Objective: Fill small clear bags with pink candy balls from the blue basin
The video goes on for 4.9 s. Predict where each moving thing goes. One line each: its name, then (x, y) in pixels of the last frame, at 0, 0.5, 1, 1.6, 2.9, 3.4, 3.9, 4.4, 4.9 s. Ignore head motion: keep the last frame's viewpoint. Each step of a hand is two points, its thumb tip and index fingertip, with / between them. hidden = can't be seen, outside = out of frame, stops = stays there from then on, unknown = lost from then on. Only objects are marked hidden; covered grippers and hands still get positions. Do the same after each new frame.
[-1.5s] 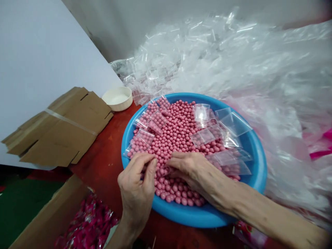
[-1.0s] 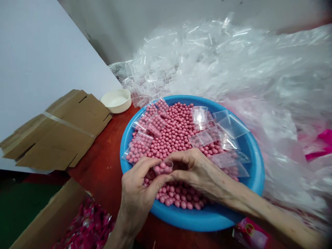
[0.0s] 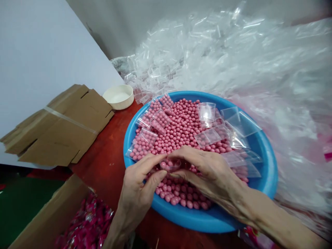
small clear plastic bag: (170, 165) (172, 170) (176, 160) (164, 163) (167, 103) (173, 106) (173, 106) (173, 106) (170, 105)
left hand: (164, 169)/(168, 155) (166, 176)/(168, 168) (166, 172)/(159, 150) (164, 172)/(160, 149) (160, 166)/(163, 157) (161, 165)/(164, 158) stops
right hand: (172, 169)/(166, 162) (175, 170)/(171, 166) (178, 160)/(173, 152) (168, 166)/(159, 155) (174, 105)/(172, 107) unknown

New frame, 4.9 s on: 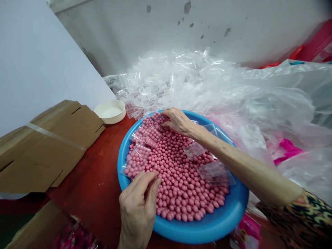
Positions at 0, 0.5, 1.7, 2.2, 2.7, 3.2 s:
small clear plastic bag: (161, 122) (171, 143) (182, 190) (178, 181) (178, 184) (176, 175)
left hand: (156, 179)/(159, 175) (156, 179)/(160, 176) (178, 191)/(177, 174) (178, 187)/(176, 172) (179, 190)/(179, 177) (175, 183)/(170, 167)
right hand: (164, 123)/(161, 120) (169, 137)/(170, 135) (186, 189)/(185, 182) (176, 183)/(169, 168) (178, 186)/(170, 176) (175, 179)/(174, 174)

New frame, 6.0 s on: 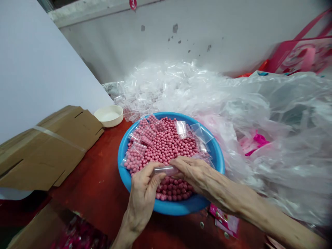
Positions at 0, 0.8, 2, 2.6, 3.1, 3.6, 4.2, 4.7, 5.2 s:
small clear plastic bag: (165, 169) (171, 176) (144, 164) (153, 164) (169, 174) (165, 174) (164, 171) (165, 172) (163, 169)
small clear plastic bag: hidden (186, 148) (168, 155) (169, 155) (169, 158) (164, 158) (164, 151) (158, 152) (170, 114)
left hand: (164, 171)/(168, 171) (172, 179)/(172, 177) (146, 167)/(140, 162) (155, 168)/(151, 161) (170, 177)/(170, 168) (168, 178)/(164, 168) (168, 176)/(165, 166) (168, 176)/(162, 166) (167, 172)/(166, 165)

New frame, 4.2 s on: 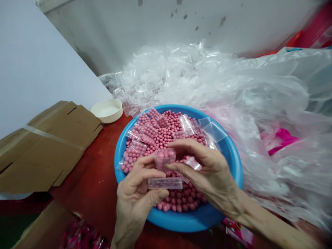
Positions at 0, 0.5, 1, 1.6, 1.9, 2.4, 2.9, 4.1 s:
small clear plastic bag: (165, 183) (165, 181) (161, 172) (161, 168) (160, 171) (159, 170) (157, 169) (177, 114)
small clear plastic bag: (165, 158) (156, 159) (172, 107) (168, 118) stops
left hand: (170, 189)/(166, 177) (170, 188)/(163, 175) (169, 180)/(168, 172) (159, 174)/(161, 161) (162, 173)/(160, 159) (150, 172)/(148, 163) (143, 171)/(141, 163) (159, 172)/(158, 166)
right hand: (169, 162)/(166, 148) (165, 162)/(158, 149) (173, 110)/(172, 104) (171, 121)/(165, 117) (168, 172)/(165, 171) (169, 168)/(163, 172) (161, 175)/(164, 175) (179, 112)/(181, 112)

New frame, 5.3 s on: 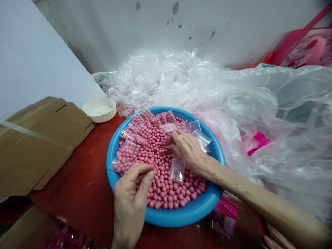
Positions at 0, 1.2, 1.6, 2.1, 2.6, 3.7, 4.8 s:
small clear plastic bag: (169, 140) (157, 164) (154, 167) (153, 171) (158, 173) (160, 173) (158, 166)
left hand: (153, 172)/(154, 169) (137, 171)/(136, 164) (154, 170)/(150, 160) (154, 174)/(156, 166) (158, 176)/(158, 162) (157, 178)/(156, 160) (154, 175)/(155, 160)
right hand: (172, 145)/(172, 144) (154, 174)/(157, 172) (153, 173)/(156, 174) (164, 184)/(162, 183) (164, 165)/(165, 167) (170, 177)/(161, 173) (161, 171)/(157, 165)

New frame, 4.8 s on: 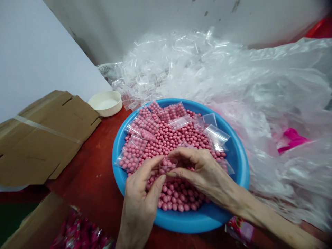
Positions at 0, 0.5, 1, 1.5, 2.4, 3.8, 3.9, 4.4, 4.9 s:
small clear plastic bag: (167, 165) (168, 172) (166, 165) (163, 168) (169, 168) (154, 154) (154, 154) hidden hidden
small clear plastic bag: (187, 147) (187, 147) (187, 147) (187, 147) (187, 147) (190, 153) (184, 157) (182, 155) (192, 179)
left hand: (161, 174)/(163, 158) (167, 178)/(165, 176) (167, 176)/(159, 155) (161, 176)/(154, 156) (162, 174)/(160, 158) (158, 172)/(159, 166) (164, 173)/(167, 168) (173, 162)/(182, 147) (182, 177)/(182, 160)
right hand: (169, 171)/(165, 163) (174, 170)/(173, 161) (171, 167)/(169, 162) (168, 177)/(165, 168) (165, 176)/(171, 178) (197, 158)/(195, 157) (197, 166)/(192, 160) (188, 161)/(186, 161) (196, 182)/(195, 173)

